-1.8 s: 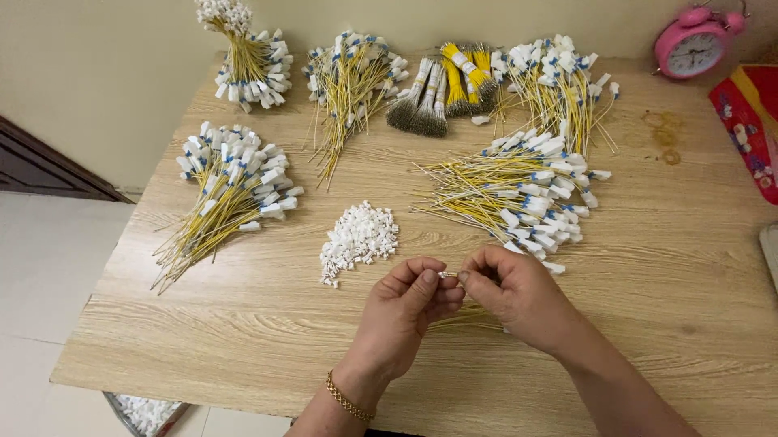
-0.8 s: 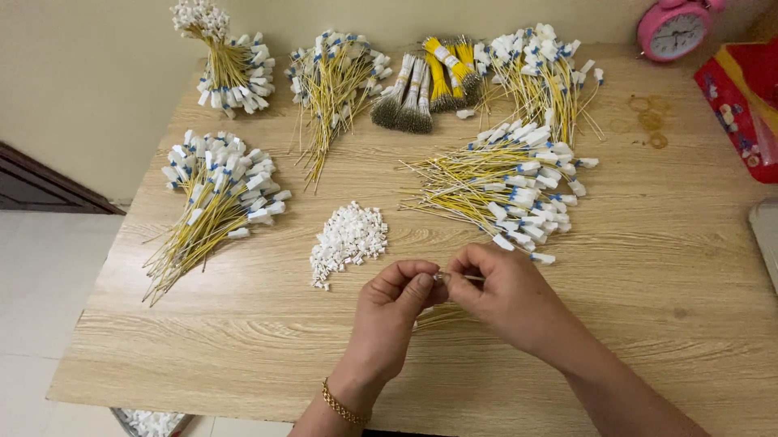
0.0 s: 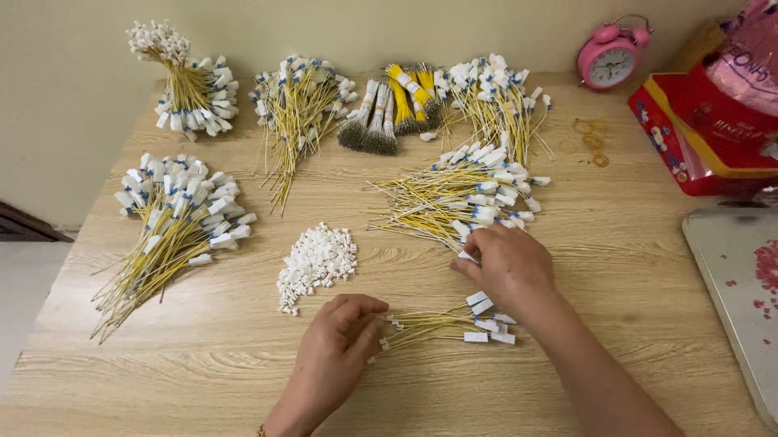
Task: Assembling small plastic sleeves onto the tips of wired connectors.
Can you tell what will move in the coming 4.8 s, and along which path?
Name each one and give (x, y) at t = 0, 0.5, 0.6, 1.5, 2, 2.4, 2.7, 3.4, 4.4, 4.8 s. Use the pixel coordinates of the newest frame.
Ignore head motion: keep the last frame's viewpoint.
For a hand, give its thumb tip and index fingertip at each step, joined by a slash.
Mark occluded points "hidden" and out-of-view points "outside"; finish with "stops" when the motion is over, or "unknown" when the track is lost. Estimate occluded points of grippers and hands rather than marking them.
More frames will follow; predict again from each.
yellow-white wired connector: (452, 246) (436, 239) (447, 265) (414, 291) (414, 289) (431, 298) (438, 286) (421, 293) (440, 300) (440, 299)
small white plastic sleeve: hidden hidden hidden hidden hidden hidden hidden (390, 290) (402, 304) (404, 305)
left hand: (382, 327)/(388, 313) (408, 285)/(397, 245) (445, 281)/(435, 242) (399, 310)/(401, 306) (399, 302)/(404, 294) (396, 305)/(404, 306) (335, 273)/(335, 261) (386, 297)/(387, 289) (403, 315)/(404, 298) (402, 314)/(404, 298)
right hand: (458, 257)/(473, 254) (478, 250)/(474, 243) (478, 279)/(470, 275) (416, 298)/(411, 295) (423, 295)/(417, 298) (430, 309)/(426, 309) (438, 294)/(436, 297) (428, 298)/(426, 303) (425, 313)/(427, 317) (423, 311)/(423, 316)

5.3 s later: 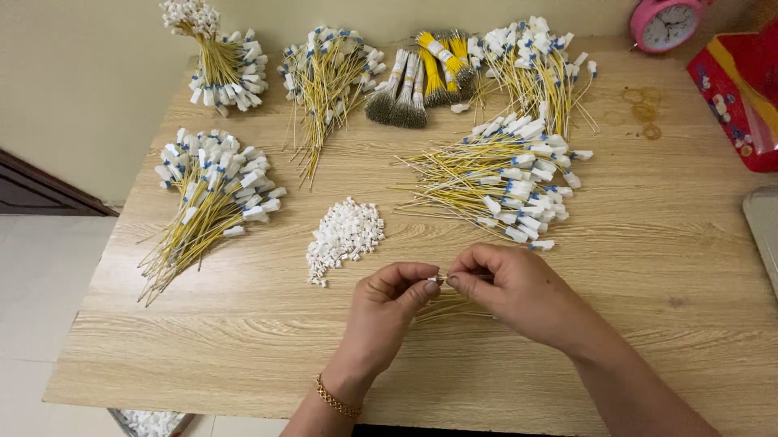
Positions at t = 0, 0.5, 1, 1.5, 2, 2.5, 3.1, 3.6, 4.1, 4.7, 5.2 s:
yellow-white wired connector: (455, 278) (445, 280) (447, 278) (445, 283) (441, 284) (468, 289) (468, 289) (468, 289) hidden hidden hidden
yellow-white wired connector: hidden hidden hidden hidden hidden (466, 201) (440, 212) (450, 246) (414, 276) (418, 281) (425, 264)
small white plastic sleeve: (433, 279) (433, 280) (433, 278) (429, 282) (425, 284) hidden hidden (397, 290) hidden hidden hidden
left hand: (433, 288)/(436, 276) (430, 288)/(436, 275) (432, 287)/(437, 277) (425, 288)/(429, 278) (423, 289)/(429, 280) (418, 296)/(422, 281) (406, 284)/(376, 239) (380, 278)/(387, 277) (400, 285)/(405, 284) (401, 290)/(404, 292) (379, 264)/(380, 245)
right hand: (455, 284)/(454, 288) (454, 281)/(452, 287) (448, 285)/(448, 289) (445, 291)/(445, 295) (439, 291)/(441, 295) (498, 213)/(504, 214) (485, 226)/(490, 215) (516, 244)/(520, 227) (416, 285)/(411, 280) (428, 286)/(421, 281) (433, 275)/(428, 273)

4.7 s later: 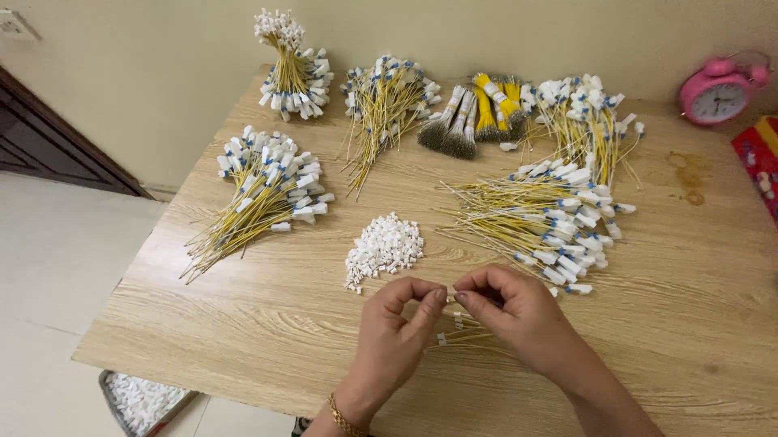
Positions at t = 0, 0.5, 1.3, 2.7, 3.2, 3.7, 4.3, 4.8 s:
yellow-white wired connector: (457, 295) (464, 281) (467, 273) (466, 278) (482, 286) (485, 291) (482, 294) (462, 287)
small white plastic sleeve: hidden hidden (434, 264) (448, 278) (449, 280) (452, 284) (457, 289) (448, 287)
left hand: (442, 299)/(444, 302) (420, 273)/(422, 256) (439, 273)/(435, 260) (445, 283)/(451, 277) (438, 283)/(447, 273) (445, 288)/(451, 280) (450, 290)/(455, 285) (440, 289)/(448, 282)
right hand: (465, 302)/(458, 296) (471, 292)/(465, 289) (473, 280)/(471, 285) (473, 286)/(468, 286) (473, 293)/(471, 293) (473, 297)/(476, 299) (469, 297)/(472, 302) (465, 293)/(462, 295)

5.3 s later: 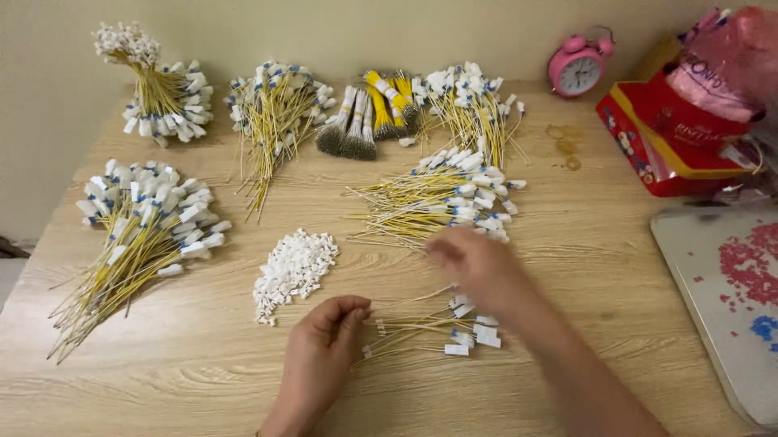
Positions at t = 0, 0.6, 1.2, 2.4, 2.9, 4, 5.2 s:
yellow-white wired connector: hidden (435, 233) (388, 295) (377, 305) (380, 283) (375, 297) (399, 300)
left hand: (363, 319)/(369, 309) (385, 307)/(361, 267) (354, 313)/(362, 316) (348, 322)/(352, 316) (329, 257)/(322, 255) (356, 305)/(361, 301) (349, 303)/(359, 302)
right hand: (435, 251)/(429, 256) (466, 242)/(469, 230) (396, 305)/(389, 283) (375, 317)/(369, 316) (386, 288)/(382, 294) (384, 303)/(380, 306) (385, 313)/(384, 314)

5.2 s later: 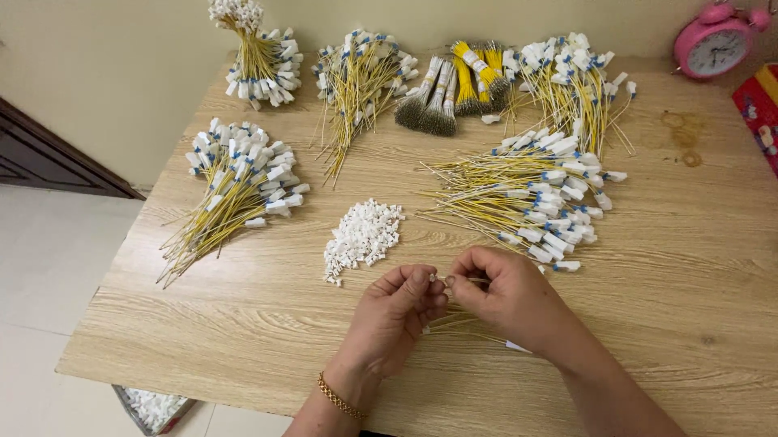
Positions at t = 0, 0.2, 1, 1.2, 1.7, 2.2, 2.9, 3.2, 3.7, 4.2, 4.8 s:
yellow-white wired connector: hidden hidden (523, 217) (526, 212) (505, 285) (442, 279) (440, 273) (457, 274) (463, 254) (455, 262) (469, 271)
small white plastic sleeve: hidden hidden hidden hidden hidden hidden hidden hidden hidden (419, 250) (436, 272)
left hand: (420, 274)/(430, 275) (426, 280)/(433, 278) (430, 295)/(431, 281) (434, 296)/(431, 271) (460, 300)/(460, 309) (425, 282)/(432, 288) (420, 279)/(424, 272) (426, 281)/(429, 279) (405, 214)/(396, 213) (417, 260)/(417, 251) (427, 278)/(437, 265)
right hand: (456, 289)/(455, 290) (455, 294)/(457, 294) (563, 227)/(565, 220) (575, 225)/(574, 216) (559, 284)/(546, 269) (448, 282)/(444, 282) (453, 280)/(450, 285) (451, 281)/(447, 278) (467, 265)/(465, 268) (462, 269)/(459, 275) (460, 277)/(461, 284)

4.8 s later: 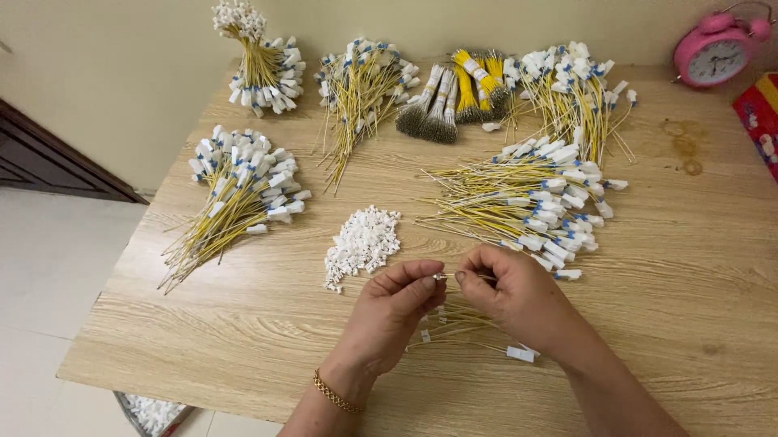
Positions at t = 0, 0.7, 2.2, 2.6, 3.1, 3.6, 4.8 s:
yellow-white wired connector: hidden hidden (494, 208) (477, 221) (492, 229) (489, 209) (462, 243)
left hand: (430, 283)/(440, 269) (436, 282)/(446, 272) (458, 311)/(460, 290) (465, 265)/(445, 219) (467, 239)/(471, 236) (462, 236)/(452, 207) (412, 257)/(415, 269)
right hand: (463, 282)/(464, 289) (458, 287)/(459, 293) (533, 221)/(533, 211) (521, 231)/(523, 222) (519, 233)/(517, 219) (530, 223)/(522, 198) (503, 257)/(496, 223)

